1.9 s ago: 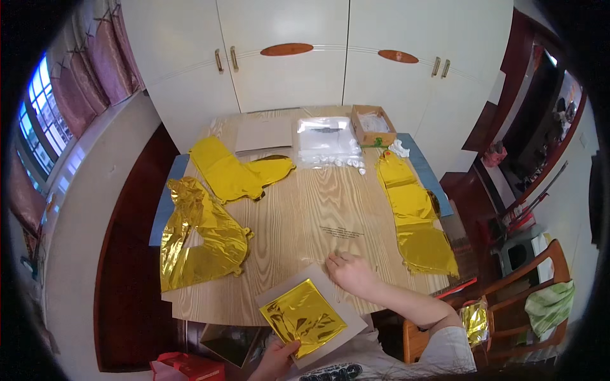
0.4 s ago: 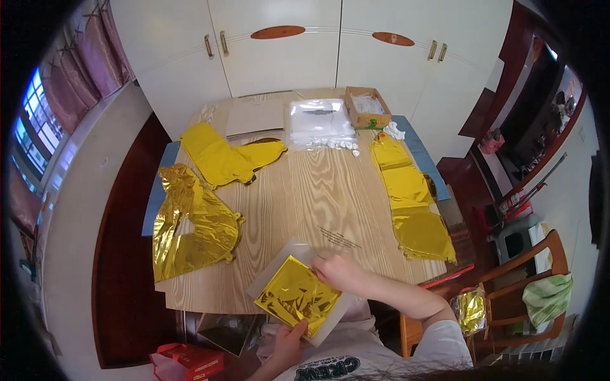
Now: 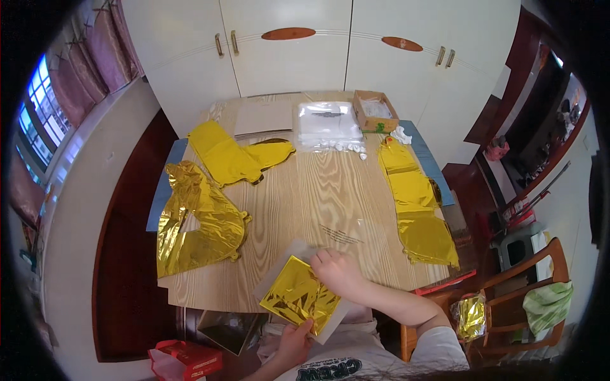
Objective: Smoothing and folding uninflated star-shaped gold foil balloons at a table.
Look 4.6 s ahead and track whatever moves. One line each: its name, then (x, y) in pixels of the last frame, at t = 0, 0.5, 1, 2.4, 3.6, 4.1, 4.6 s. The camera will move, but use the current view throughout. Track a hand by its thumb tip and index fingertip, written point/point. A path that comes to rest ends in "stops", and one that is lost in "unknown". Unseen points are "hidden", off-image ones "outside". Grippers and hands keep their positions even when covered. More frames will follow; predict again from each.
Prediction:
clear plastic bag with printed warning: (336, 242) (332, 241) (330, 244) (312, 266) (313, 261) (307, 265) (306, 271)
left hand: (309, 320)/(312, 316) (310, 318)/(312, 314) (307, 320)/(311, 314) (291, 328)/(296, 323) (296, 322)/(300, 322) stops
right hand: (320, 268)/(321, 264) (313, 273)/(315, 268) (316, 275)/(315, 270) (300, 296)/(299, 289) (300, 291)/(300, 286) (310, 301)/(309, 296) (306, 306)/(303, 301)

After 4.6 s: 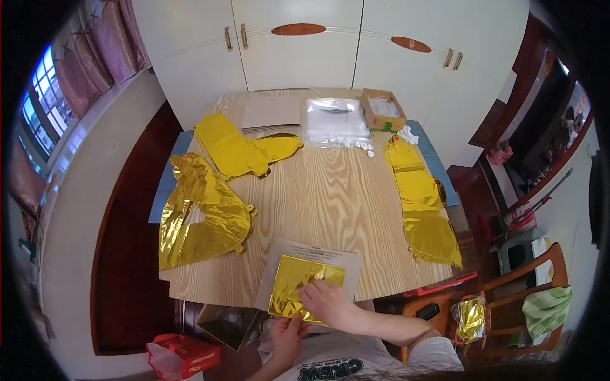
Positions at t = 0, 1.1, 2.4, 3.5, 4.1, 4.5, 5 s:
folded gold foil balloon on cardboard backing: (307, 288) (307, 286) (302, 266) (299, 258) (298, 245) (301, 234) (312, 226)
clear plastic bag with printed warning: (312, 267) (308, 276) (302, 266) (299, 258) (298, 245) (301, 234) (314, 226)
left hand: (296, 315)/(301, 315) (304, 315)/(305, 313) (306, 317)/(315, 321) (275, 296)/(281, 284) (288, 282)/(293, 265) (288, 262)/(293, 246) (276, 239)/(286, 227)
right hand: (310, 302)/(308, 296) (310, 315)/(307, 305) (308, 304)/(304, 287) (337, 284)/(331, 272) (329, 274)/(321, 264) (331, 258)/(327, 251) (365, 158)/(367, 156)

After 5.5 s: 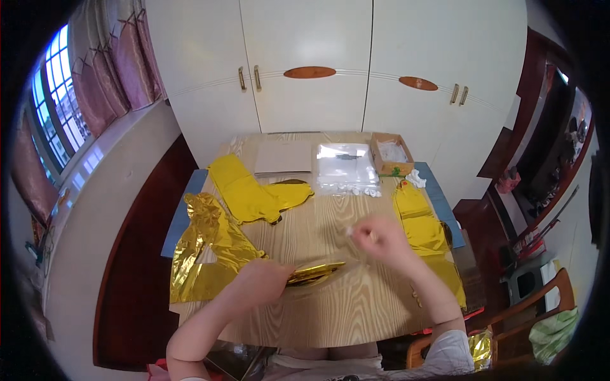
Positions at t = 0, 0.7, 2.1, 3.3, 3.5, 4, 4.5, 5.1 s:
folded gold foil balloon on cardboard backing: (307, 273) (313, 283) (314, 289) (316, 292) stops
clear plastic bag with printed warning: (309, 273) (313, 284) (314, 289) (316, 292) stops
small white ribbon coil: (349, 231) (314, 300) hidden hidden hidden hidden hidden hidden
left hand: (281, 280)/(291, 272) (295, 299)/(296, 292) (301, 316)/(304, 302) (330, 312)/(319, 280) (330, 315)/(319, 281) (333, 322)/(320, 284) (334, 322)/(321, 286) (328, 317)/(318, 284)
right hand: (353, 236)/(354, 234) (317, 336)/(324, 308) (304, 344)/(318, 309) (344, 321)/(339, 311) (344, 322)/(340, 310) (328, 202)/(328, 201) (322, 207)/(322, 205) (370, 263)/(365, 257)

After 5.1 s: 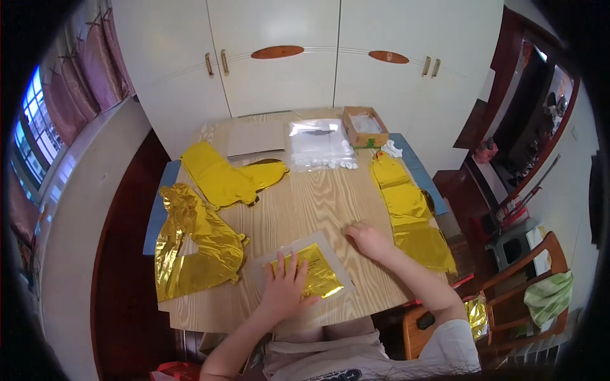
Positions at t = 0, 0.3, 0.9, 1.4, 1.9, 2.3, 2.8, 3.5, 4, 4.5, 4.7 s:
thin clear plastic straw: (341, 229) (358, 243) (351, 311) (353, 305) (352, 301) (348, 308) (348, 293) hidden hidden hidden hidden
left hand: (318, 296)/(302, 263) (326, 290)/(332, 266) (331, 304)/(338, 274) (331, 306)/(337, 271) (330, 303)/(329, 264) (329, 310)/(330, 264) (331, 305)/(332, 267) (332, 299)/(332, 264) (318, 301)/(310, 256) (317, 304)/(311, 255) (317, 305)/(306, 253)
right hand: (352, 237)/(346, 231) (371, 255)/(371, 250) (361, 328)/(358, 321) (355, 323)/(351, 310) (358, 328)/(351, 313) (356, 333)/(348, 321) (351, 309)/(349, 298) (352, 295)/(343, 287) (355, 302)/(343, 292) (342, 294)/(336, 281) (319, 288)/(313, 259)

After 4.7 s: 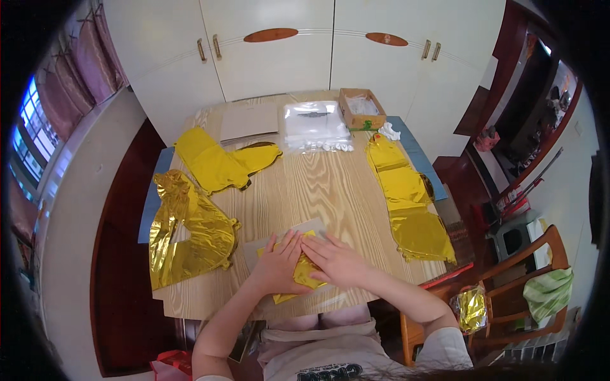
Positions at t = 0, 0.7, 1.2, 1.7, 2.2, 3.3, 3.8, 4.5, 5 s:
folded gold foil balloon on cardboard backing: (294, 261) (296, 264) (294, 265) (300, 244) hidden (305, 274) stops
clear plastic bag with printed warning: (294, 261) (296, 264) (294, 265) (300, 246) (301, 247) (305, 274) stops
left hand: (310, 292)/(298, 238) (290, 304)/(283, 246) (280, 307)/(276, 247) (287, 284)/(280, 228) unknown
right hand: (312, 275)/(306, 244) (316, 287)/(308, 237) (321, 290)/(309, 237) (291, 308)/(286, 302) (283, 311)/(283, 298) (350, 305)/(346, 289) (352, 312)/(348, 288) (356, 309)/(358, 298) (353, 298)/(356, 298)

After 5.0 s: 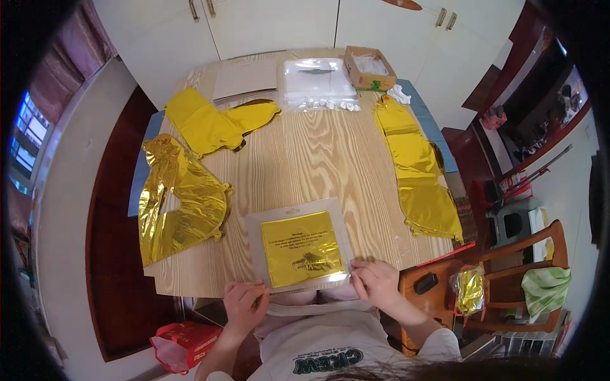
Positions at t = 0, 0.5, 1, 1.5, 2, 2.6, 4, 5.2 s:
left hand: (264, 292)/(263, 291) (266, 286)/(259, 290) (263, 282)/(258, 283) (293, 296)/(286, 280) (305, 304)/(288, 274) (283, 283)/(267, 255) (259, 216)/(262, 210) (271, 241)/(269, 230)
right hand: (355, 273)/(358, 273) (354, 272)/(357, 271) (354, 272)/(358, 271) (346, 293)/(337, 272) (342, 289)/(335, 268) (348, 271)/(337, 251) (344, 211)/(349, 190) (358, 222)/(345, 209)

